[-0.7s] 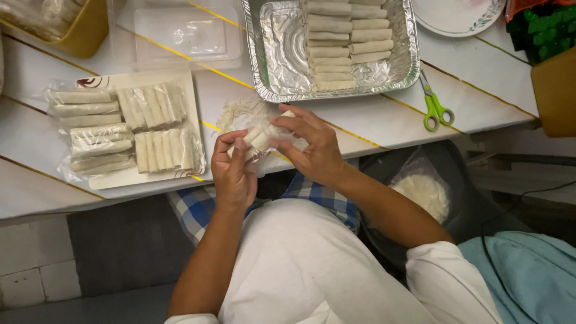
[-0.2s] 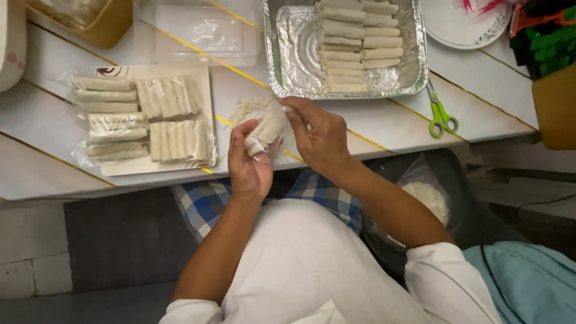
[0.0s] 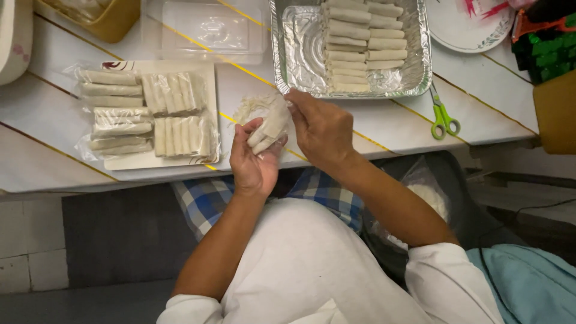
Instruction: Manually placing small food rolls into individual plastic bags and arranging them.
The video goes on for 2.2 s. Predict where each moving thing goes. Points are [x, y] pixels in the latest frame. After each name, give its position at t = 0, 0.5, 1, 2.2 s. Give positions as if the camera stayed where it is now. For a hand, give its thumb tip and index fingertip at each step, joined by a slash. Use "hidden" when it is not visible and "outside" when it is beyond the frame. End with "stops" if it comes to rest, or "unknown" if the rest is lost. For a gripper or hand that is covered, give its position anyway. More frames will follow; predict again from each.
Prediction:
small clear plastic bag of spring rolls: [269, 128] [273, 122] [277, 127] [255, 129]
left hand: [235, 126]/[260, 120] [241, 120]/[260, 116] [252, 124]/[265, 117] [217, 126]/[243, 117]
right hand: [292, 105]/[288, 99] [289, 91]/[290, 92] [289, 86]/[294, 93] [281, 123]/[279, 122]

